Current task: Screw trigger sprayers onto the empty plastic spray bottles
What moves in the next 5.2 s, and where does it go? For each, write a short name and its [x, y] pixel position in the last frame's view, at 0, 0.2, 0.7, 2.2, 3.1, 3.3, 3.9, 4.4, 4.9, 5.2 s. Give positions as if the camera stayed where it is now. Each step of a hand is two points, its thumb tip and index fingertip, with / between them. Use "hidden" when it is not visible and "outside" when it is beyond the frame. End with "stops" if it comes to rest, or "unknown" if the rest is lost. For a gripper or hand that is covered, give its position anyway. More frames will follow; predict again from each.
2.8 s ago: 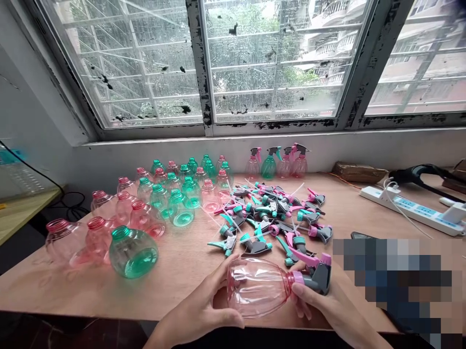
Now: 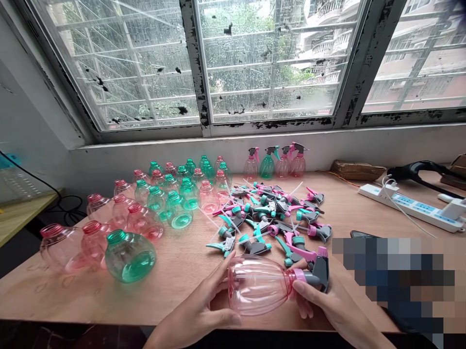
left hand: [242, 323]/[240, 253] [243, 325]/[233, 246] [239, 308]/[233, 249] [240, 320]/[230, 247] [240, 323]/[233, 249] [240, 323]/[229, 247] [242, 335]/[234, 248] [242, 332]/[236, 251] [240, 320]/[229, 247] [239, 316]/[233, 252]

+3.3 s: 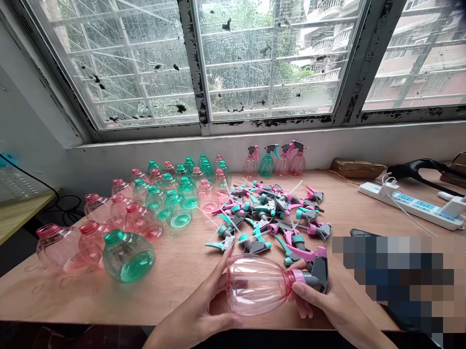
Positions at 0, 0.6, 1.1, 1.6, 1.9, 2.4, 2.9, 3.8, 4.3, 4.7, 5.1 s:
left hand: [239, 323]/[228, 247] [241, 335]/[233, 248] [241, 332]/[235, 250] [239, 320]/[228, 247] [238, 317]/[232, 252] [240, 325]/[236, 253] [241, 322]/[236, 249] [240, 322]/[228, 246] [239, 320]/[228, 246] [239, 317]/[227, 246] [241, 321]/[236, 252]

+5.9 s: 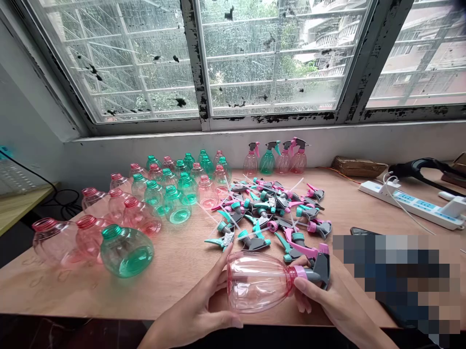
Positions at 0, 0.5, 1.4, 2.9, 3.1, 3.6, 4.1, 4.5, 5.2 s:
left hand: [239, 320]/[229, 243] [239, 321]/[230, 244] [238, 313]/[235, 250] [237, 308]/[230, 244] [238, 313]/[234, 247] [238, 314]/[228, 242] [238, 311]/[228, 243] [238, 316]/[236, 249] [241, 322]/[239, 250]

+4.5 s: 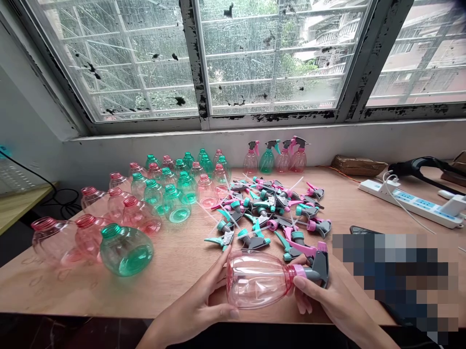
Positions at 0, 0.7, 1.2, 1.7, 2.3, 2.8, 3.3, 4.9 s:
left hand: [238, 315]/[236, 248] [240, 321]/[238, 249] [238, 312]/[236, 249] [237, 312]/[236, 248] [236, 311]/[233, 247] [239, 314]/[228, 241] [239, 314]/[227, 241] [238, 312]/[237, 247]

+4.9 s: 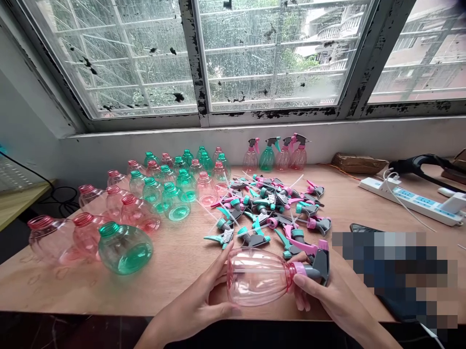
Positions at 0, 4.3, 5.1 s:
pink translucent plastic bottle: [258, 277] [262, 272] [262, 269]
left hand: [238, 310]/[237, 246] [240, 319]/[242, 309] [251, 298]/[233, 236]
right hand: [293, 271]/[288, 270] [297, 273]/[292, 268] [297, 270]/[295, 263]

